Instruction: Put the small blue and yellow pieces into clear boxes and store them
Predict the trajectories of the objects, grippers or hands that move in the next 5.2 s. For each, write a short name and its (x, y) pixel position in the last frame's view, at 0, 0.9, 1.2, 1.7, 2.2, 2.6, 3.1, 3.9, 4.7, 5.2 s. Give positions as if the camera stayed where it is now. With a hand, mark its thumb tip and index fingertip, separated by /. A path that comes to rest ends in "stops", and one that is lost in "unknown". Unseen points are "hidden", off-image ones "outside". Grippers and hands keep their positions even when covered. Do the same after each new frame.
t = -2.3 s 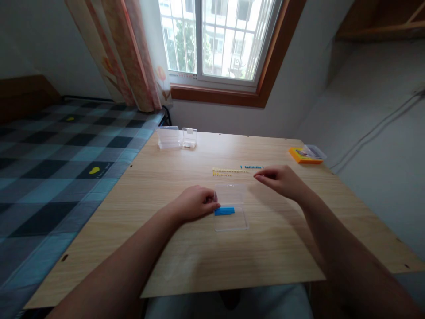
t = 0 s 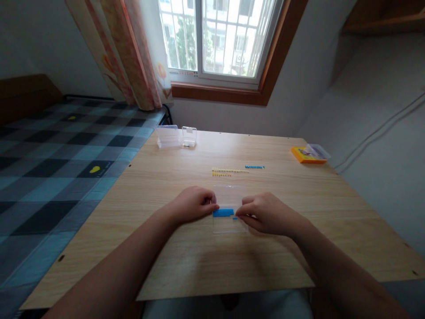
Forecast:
left hand: (217, 208)/(213, 209) (216, 208)/(213, 209) (217, 208)/(213, 209) (217, 209)/(213, 209) (217, 209)/(213, 210) (216, 205)/(208, 209) (222, 225)/(221, 232) (223, 224)/(218, 231) (216, 223)/(214, 230) (217, 224)/(217, 231)

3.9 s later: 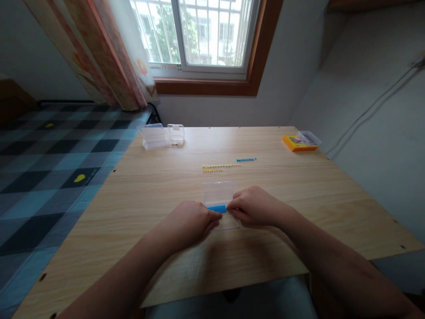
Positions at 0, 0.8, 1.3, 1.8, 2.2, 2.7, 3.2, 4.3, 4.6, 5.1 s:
left hand: (216, 222)/(211, 229) (209, 222)/(207, 229) (210, 222)/(211, 230) (209, 222)/(209, 230) (208, 221)/(209, 231) (209, 222)/(209, 231) (208, 221)/(209, 231) (187, 176)/(194, 171) (188, 177)/(195, 171) (190, 179)/(197, 174)
right hand: (235, 212)/(240, 219) (235, 211)/(240, 219) (235, 211)/(240, 219) (235, 212)/(241, 219) (235, 211)/(240, 218) (236, 212)/(240, 219) (236, 213)/(236, 218) (241, 164)/(238, 159) (241, 161)/(236, 160) (246, 151)/(245, 151)

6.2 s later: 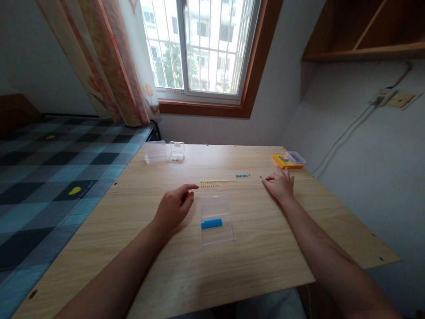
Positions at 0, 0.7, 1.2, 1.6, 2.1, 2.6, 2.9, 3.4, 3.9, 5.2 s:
small blue piece: (263, 181) (263, 183) (229, 221) (225, 227) (225, 228) (223, 220) stops
left hand: (191, 194)/(198, 190) (193, 196)/(199, 192) (203, 202)/(203, 199) (206, 213)/(202, 214) (204, 218)/(204, 216) (205, 217)/(206, 218) (205, 217)/(206, 218) (205, 217)/(206, 218) (205, 216)/(206, 217) (204, 216)/(205, 210)
right hand: (264, 179)/(265, 181) (265, 181)/(265, 182) (234, 218)/(232, 222) (230, 226)/(227, 230) (233, 230)/(229, 235) (230, 222)/(229, 226) (231, 222)/(228, 226) (230, 222)/(229, 227) (259, 182)/(255, 181) (258, 180)/(260, 177)

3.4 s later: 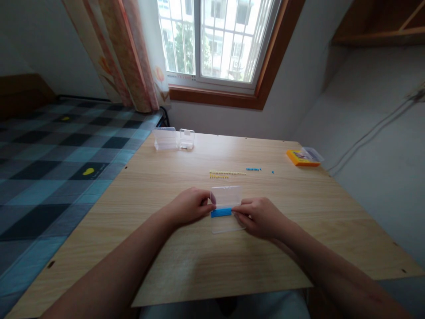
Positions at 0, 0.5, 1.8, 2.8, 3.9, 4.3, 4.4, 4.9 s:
small blue piece: (273, 172) hidden (266, 175) (267, 177) (234, 217) (235, 216) (235, 213) (233, 211)
right hand: (238, 215)/(237, 219) (272, 176)/(266, 175) (268, 174)/(270, 172) (269, 178)/(267, 179) (242, 217)/(235, 220) (242, 217)/(236, 222) (241, 215)/(236, 219) (240, 213)/(235, 215)

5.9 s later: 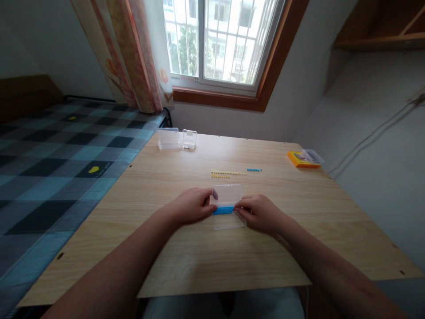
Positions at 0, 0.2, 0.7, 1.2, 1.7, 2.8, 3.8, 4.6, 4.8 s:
small blue piece: hidden hidden hidden (248, 170) (248, 170) (254, 182) (255, 187) (232, 216) (232, 217)
right hand: (238, 211)/(235, 215) (238, 212)/(235, 216) (240, 213)/(234, 215) (264, 178)/(259, 178) (253, 174)/(250, 169) (257, 181)/(255, 180) (256, 188)/(255, 190) (239, 216)/(236, 221) (239, 218)/(236, 223)

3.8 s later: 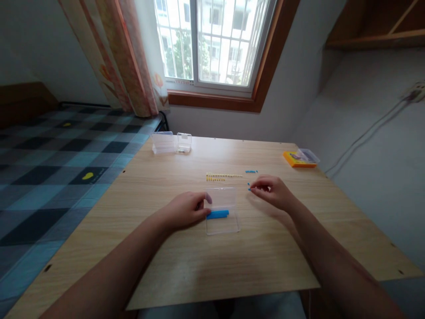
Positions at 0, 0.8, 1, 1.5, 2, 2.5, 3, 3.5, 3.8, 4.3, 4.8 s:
small blue piece: (250, 189) (228, 220) (227, 221) (229, 214) (228, 213) (228, 214) (228, 214) (228, 214) (228, 214) (228, 214) hidden
small blue piece: (248, 184) (248, 184) (248, 184) (248, 184) (248, 184) (248, 184) (249, 184) (243, 202) (229, 225) (229, 224) (229, 215)
right hand: (251, 190)/(250, 193) (234, 220)/(231, 224) (234, 222)/(231, 227) (237, 217)/(233, 222) (235, 216)/(228, 220) (243, 199)/(237, 201) (253, 184)/(251, 184) (244, 201)/(243, 204) (234, 223)/(230, 228) (237, 224)/(231, 229) (236, 218)/(233, 224)

